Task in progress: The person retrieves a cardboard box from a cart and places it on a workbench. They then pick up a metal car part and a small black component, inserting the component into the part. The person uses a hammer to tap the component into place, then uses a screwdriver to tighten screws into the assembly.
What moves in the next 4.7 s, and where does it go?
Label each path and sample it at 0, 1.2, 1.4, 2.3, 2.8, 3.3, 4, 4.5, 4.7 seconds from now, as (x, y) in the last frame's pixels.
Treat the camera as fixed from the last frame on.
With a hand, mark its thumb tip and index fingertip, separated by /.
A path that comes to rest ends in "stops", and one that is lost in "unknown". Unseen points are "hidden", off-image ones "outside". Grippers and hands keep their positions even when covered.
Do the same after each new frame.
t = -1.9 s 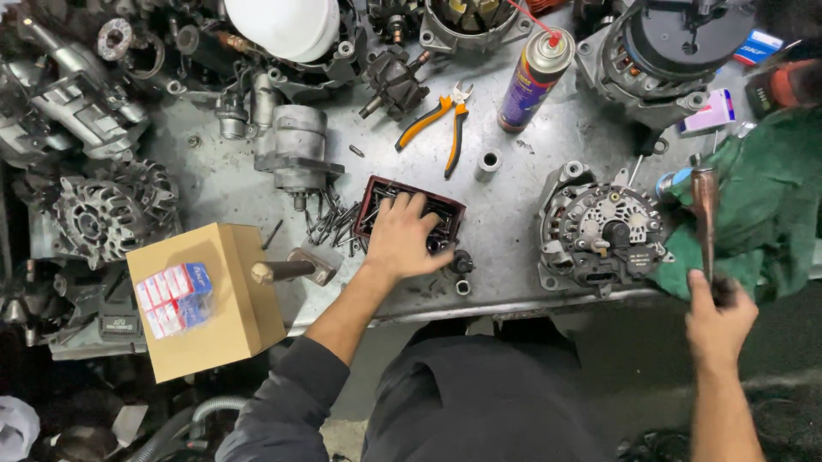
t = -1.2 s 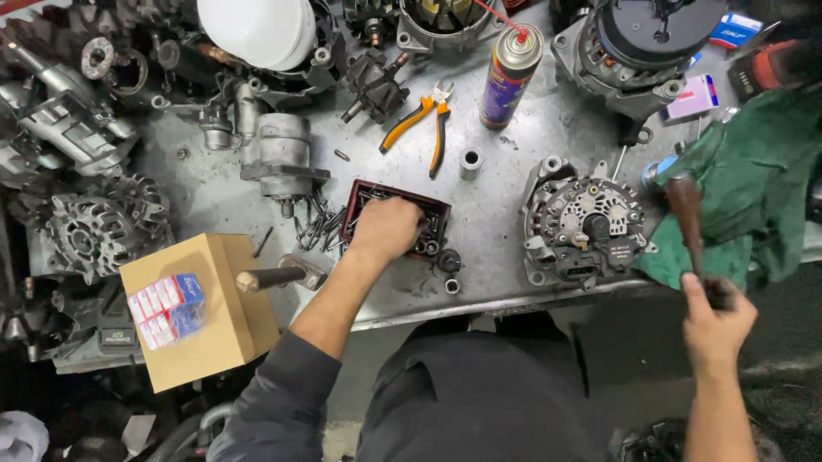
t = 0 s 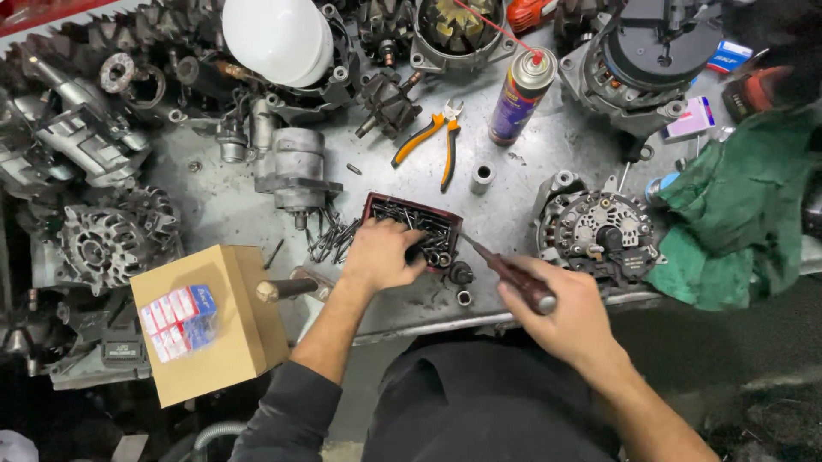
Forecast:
brown-handled screwdriver: (509, 272) (493, 268) (482, 274) (491, 272) (490, 274) (478, 271) (483, 274) (476, 270) (482, 276)
left hand: (421, 259)/(418, 235) (441, 255)/(420, 240) (436, 253)/(425, 234) unknown
right hand: (506, 294)/(509, 264) (501, 280)/(495, 271) (486, 287)/(485, 275) (499, 286)/(499, 273) (493, 280)/(497, 266) (471, 287)/(476, 267) (484, 288)/(485, 275) (472, 286)/(477, 268) (479, 291)/(481, 276)

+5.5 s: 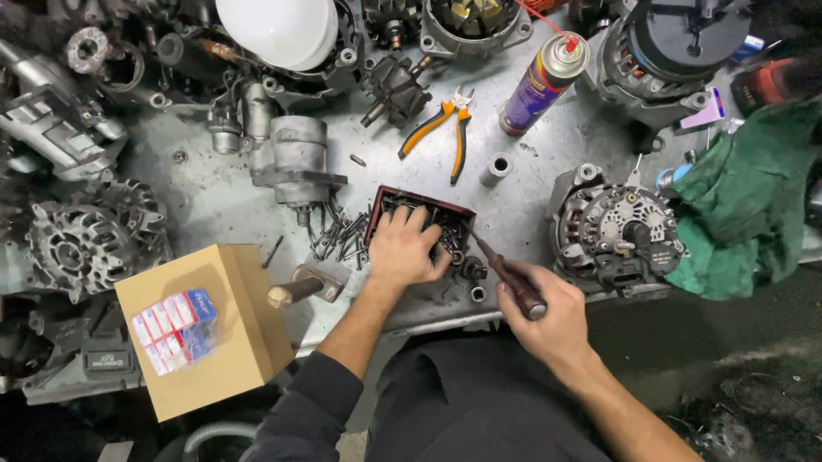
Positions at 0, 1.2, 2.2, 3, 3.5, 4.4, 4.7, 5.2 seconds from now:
brown-handled screwdriver: (506, 272) (505, 269) (506, 271) (502, 275) (491, 288) (502, 276) (504, 270) (520, 265)
left hand: (436, 247)/(430, 237) (435, 244)/(430, 235) (420, 233)/(418, 231) (416, 229)/(414, 227) (415, 228)/(413, 224) (428, 234)/(414, 221) (436, 239)/(419, 220) (424, 236)/(421, 214)
right hand: (499, 290)/(503, 273) (500, 275)/(501, 263) (504, 280)/(500, 267) (501, 285)/(499, 272) (484, 301)/(490, 281) (495, 285)/(497, 272) (498, 276)/(500, 266) (517, 274)/(520, 262)

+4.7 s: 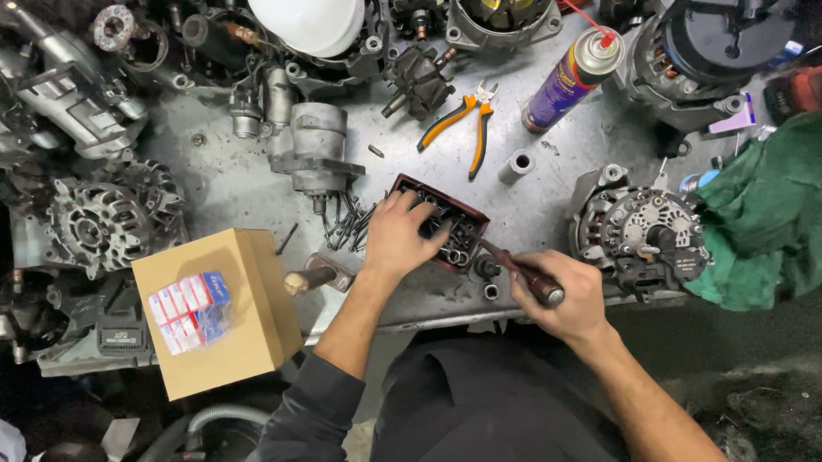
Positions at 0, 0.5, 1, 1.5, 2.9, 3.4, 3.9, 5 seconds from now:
brown-handled screwdriver: (519, 267) (535, 262) (581, 264) (614, 264) (552, 281) (530, 288) (545, 293) (568, 303)
left hand: (449, 232)/(433, 212) (437, 229)/(434, 207) (463, 242)/(469, 216) (481, 250)/(484, 229) (460, 255)/(460, 234) (462, 272)/(451, 238) (452, 248)/(447, 229) (460, 228)/(455, 232)
right hand: (512, 273)/(514, 262) (532, 272)/(536, 259) (620, 274)/(608, 255) (667, 276)/(647, 259) (561, 298)/(562, 279) (523, 303)/(529, 283) (547, 311)/(552, 289) (572, 327)/(577, 298)

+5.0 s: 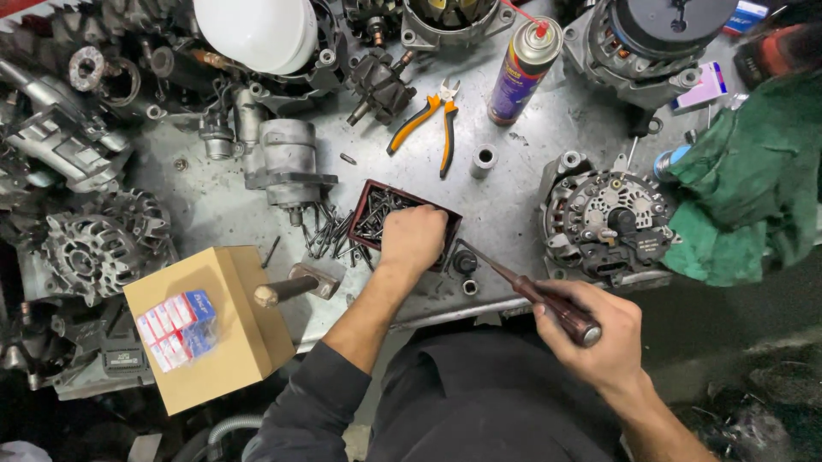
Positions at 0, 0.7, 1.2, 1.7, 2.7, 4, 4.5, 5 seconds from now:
brown-handled screwdriver: (533, 291) (499, 291) (491, 289) (488, 288) (664, 205) (454, 255) (461, 242) (457, 248)
dark red tray of bolts: (406, 225) (398, 227) (394, 231) (397, 229) (388, 225) (380, 243) stops
left hand: (432, 226)/(429, 230) (384, 216)/(373, 209) (384, 214)/(374, 204) (383, 213)/(372, 199) (424, 230)/(416, 222) (397, 277)/(364, 267) stops
right hand: (539, 315)/(542, 285) (502, 311)/(501, 283) (494, 309)/(492, 282) (490, 310)/(488, 282) (695, 239)/(707, 206) (461, 274)/(451, 252) (471, 262)/(458, 238) (468, 268)/(455, 244)

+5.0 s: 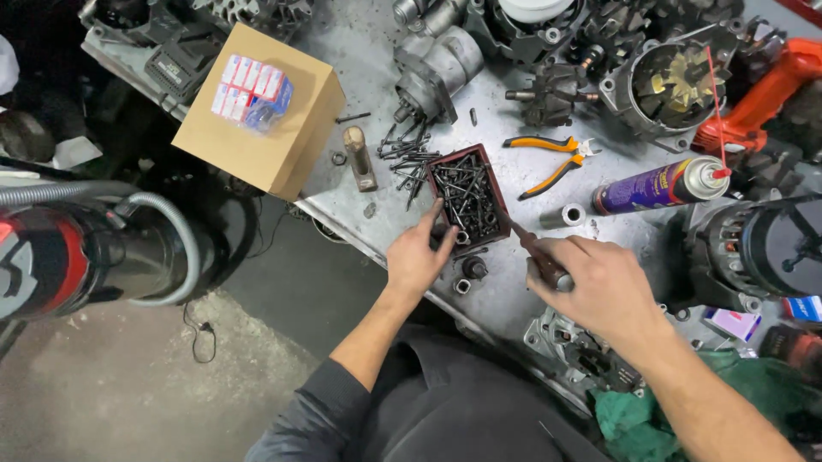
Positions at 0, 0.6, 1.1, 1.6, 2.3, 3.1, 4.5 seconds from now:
brown-handled screwdriver: (538, 253) (533, 244) (542, 260) (530, 251) (487, 304) (580, 331) (734, 434)
dark red tray of bolts: (469, 200) (469, 199) (471, 200) (472, 201) (471, 201) (483, 208) (489, 212)
left hand: (457, 232)/(441, 202) (457, 233)/(443, 202) (455, 233)/(438, 202) (457, 233)/(445, 204) (452, 234)/(439, 203) (493, 236)/(499, 195) (503, 231)/(517, 200)
right hand: (529, 272)/(541, 248) (530, 269)/(539, 240) (546, 281)/(548, 259) (526, 273)/(536, 249) (488, 325)/(486, 287) (574, 376)/(571, 344) outside/(721, 450)

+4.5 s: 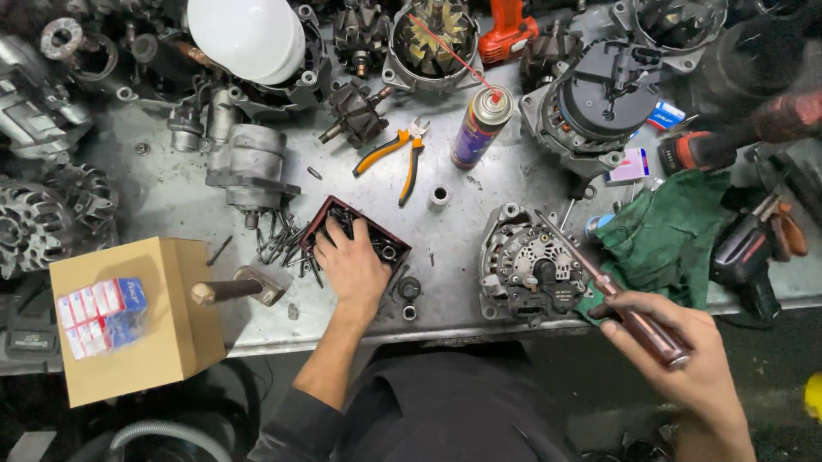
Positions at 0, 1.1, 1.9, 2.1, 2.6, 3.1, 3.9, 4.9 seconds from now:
brown-handled screwdriver: (611, 290) (634, 269) (665, 266) (633, 287) (535, 328) (425, 319) (404, 337) (404, 318)
handful of long bolts: hidden hidden (324, 168) (328, 173) (307, 179) stops
left hand: (371, 258)/(357, 228) (359, 256)/(363, 231) (311, 179)/(319, 162) (317, 176)/(321, 168) (356, 265)/(351, 233) (362, 274)/(350, 246) (359, 272)/(353, 251) (361, 269)/(356, 244)
right hand: (607, 335)/(612, 311) (643, 310)/(645, 281) (676, 313)/(678, 274) (663, 339)/(633, 312) (554, 389)/(545, 341) (429, 358)/(425, 330) (397, 358)/(394, 335) (399, 345)/(394, 323)

